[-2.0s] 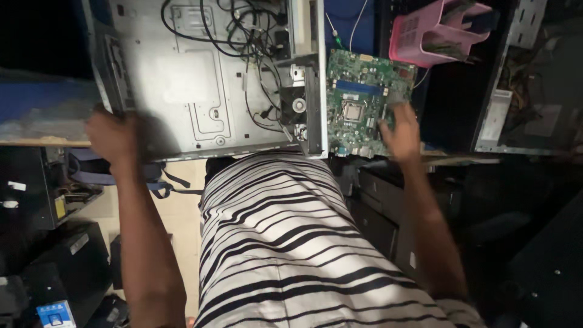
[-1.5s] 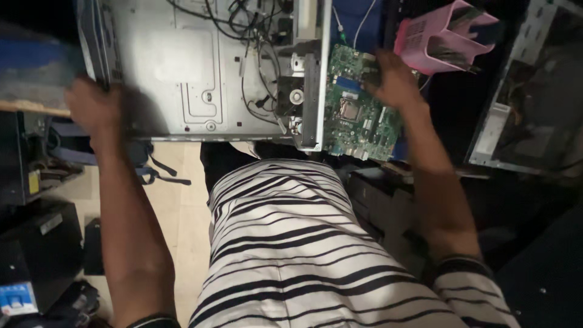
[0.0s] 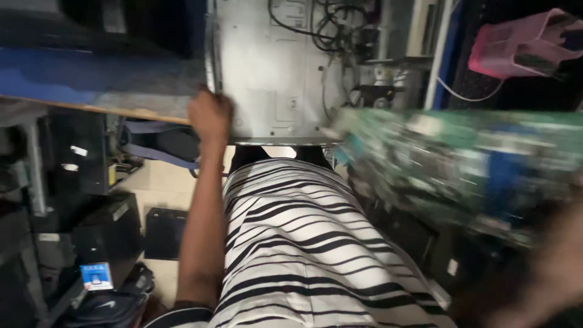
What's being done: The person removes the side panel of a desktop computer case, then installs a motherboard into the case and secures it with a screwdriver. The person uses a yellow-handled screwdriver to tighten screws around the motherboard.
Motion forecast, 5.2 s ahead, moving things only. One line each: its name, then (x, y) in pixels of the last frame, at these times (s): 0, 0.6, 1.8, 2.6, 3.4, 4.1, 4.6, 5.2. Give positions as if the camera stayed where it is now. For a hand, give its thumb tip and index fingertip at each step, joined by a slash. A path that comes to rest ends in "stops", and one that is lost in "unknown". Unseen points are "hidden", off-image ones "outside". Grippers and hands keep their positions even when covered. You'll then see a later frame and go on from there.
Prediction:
open metal computer case: (323, 50) (339, 52) (332, 68) (333, 78) (332, 84) stops
green motherboard: (460, 164) (333, 99) (306, 102) (291, 89) stops
left hand: (220, 98)/(213, 101) (228, 99)/(226, 106) (220, 99)/(213, 102) (224, 104)/(213, 102) (226, 104)/(215, 103) stops
right hand: (529, 152)/(531, 161) (389, 64)/(392, 90) (352, 75)/(356, 83) (338, 63)/(337, 85) (330, 63)/(333, 79) (295, 99)/(308, 83) (246, 106)/(241, 85) (247, 106)/(243, 85)

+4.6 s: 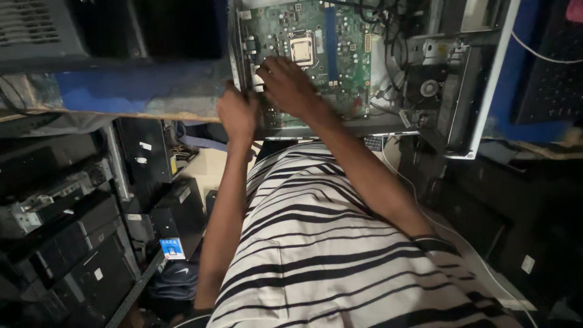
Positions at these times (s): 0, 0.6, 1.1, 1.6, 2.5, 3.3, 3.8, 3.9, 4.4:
open metal computer case: (363, 53) (365, 53) (365, 55) (363, 53) (362, 56) (371, 45) (370, 38) stops
bundle of black cables: (383, 18) (383, 18) (383, 18) (383, 18) (383, 18) (383, 18) outside outside outside
left hand: (250, 90)/(238, 90) (252, 92)/(239, 91) (253, 92)/(241, 91) (252, 91)/(240, 92) (252, 92)/(241, 91) (242, 67)/(247, 78) (335, 70)/(334, 40) (351, 58)/(353, 21) (359, 59)/outside
right hand: (268, 93)/(259, 72) (268, 92)/(261, 71) (270, 91)/(264, 70) (265, 90)/(260, 68) (266, 89)/(255, 74) (364, 79)/(373, 55) (374, 36)/(387, 5) (371, 29)/outside (372, 20)/(380, 2)

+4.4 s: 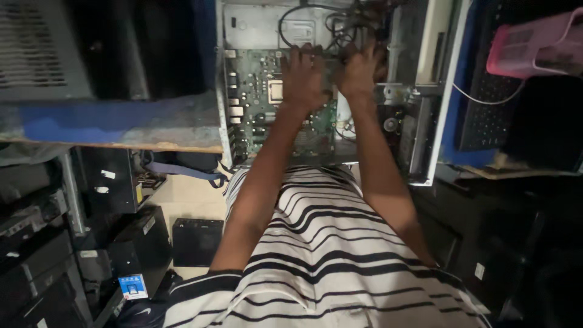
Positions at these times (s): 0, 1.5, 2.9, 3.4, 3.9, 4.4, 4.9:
open metal computer case: (335, 78) (335, 78) (335, 78) (335, 78) (335, 78) (343, 87) (341, 87)
bundle of black cables: (346, 31) (347, 34) (354, 21) (341, 46) stops
left hand: (327, 94)/(317, 45) (327, 91)/(314, 46) (327, 93)/(314, 46) (324, 94)/(314, 50) (218, 143)/(214, 127) (241, 159)/(232, 138) (240, 160)/(230, 137)
right hand: (337, 64)/(343, 50) (340, 96)/(351, 75) (361, 41)/(364, 43) (336, 103)/(339, 91) (310, 131)/(309, 119) (312, 128)/(309, 122) (310, 125)/(307, 120)

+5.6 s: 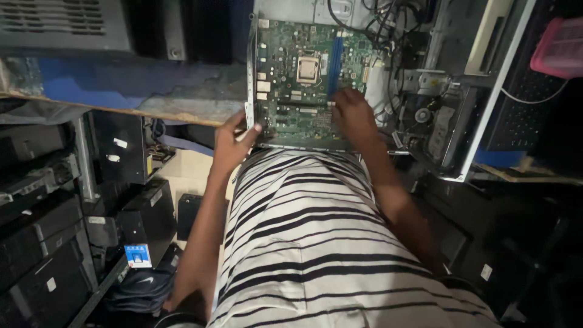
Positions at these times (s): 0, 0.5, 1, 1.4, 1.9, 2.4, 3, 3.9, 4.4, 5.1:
left hand: (257, 125)/(249, 106) (242, 86)/(257, 92) (246, 87)/(260, 101) (247, 87)/(259, 103) (247, 84)/(258, 97) (247, 80)/(256, 94) (246, 82)/(253, 97) unknown
right hand: (335, 108)/(336, 99) (348, 107)/(364, 90) (350, 108)/(363, 88) (348, 112)/(360, 88) (343, 111)/(356, 89) (352, 108)/(362, 91) (355, 109)/(359, 93) (360, 104)/(358, 93) (360, 106)/(360, 95) (429, 182)/(418, 187)

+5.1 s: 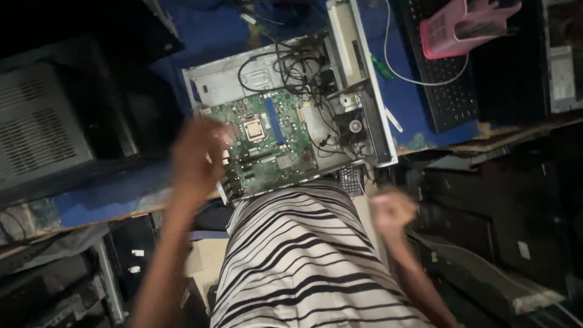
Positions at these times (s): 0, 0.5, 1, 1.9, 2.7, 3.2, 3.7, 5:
yellow-handled screwdriver: hidden hidden (424, 106) (350, 204) (350, 206) (340, 183) (330, 179) (351, 174)
small silver screw: hidden hidden hidden (235, 181) (243, 191) (224, 197) (217, 203) hidden
left hand: (217, 139)/(224, 131) (271, 190)/(270, 188) (266, 182)/(264, 176) (235, 184)/(234, 177) (241, 194)/(240, 188) (226, 196)/(223, 192) (233, 201)/(230, 195) (258, 200)/(256, 193)
right hand: (381, 187)/(376, 195) (377, 103)/(367, 106) (420, 143)/(423, 142) (403, 229)/(394, 208) (407, 226)/(390, 203) (401, 170)/(426, 162) (394, 162)/(409, 153) (369, 178)/(390, 173)

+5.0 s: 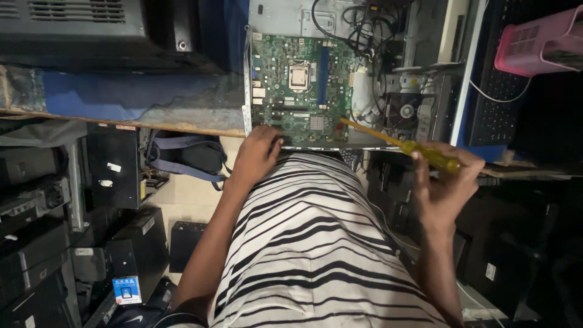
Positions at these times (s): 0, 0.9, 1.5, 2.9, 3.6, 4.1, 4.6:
yellow-handled screwdriver: (399, 143) (368, 108) (359, 113) (347, 112) (360, 97) (352, 113) (349, 107)
left hand: (280, 142)/(279, 134) (360, 119)/(365, 107) (350, 118)/(346, 108) (338, 116)/(347, 111) (341, 115)/(346, 114) (344, 115)/(349, 109) (344, 113)/(352, 110)
right hand: (417, 154)/(446, 154) (362, 108)/(383, 104) (361, 123)/(384, 115) (370, 98)/(357, 109) (357, 100)/(352, 109) (379, 91)/(364, 106) (371, 92)/(367, 100)

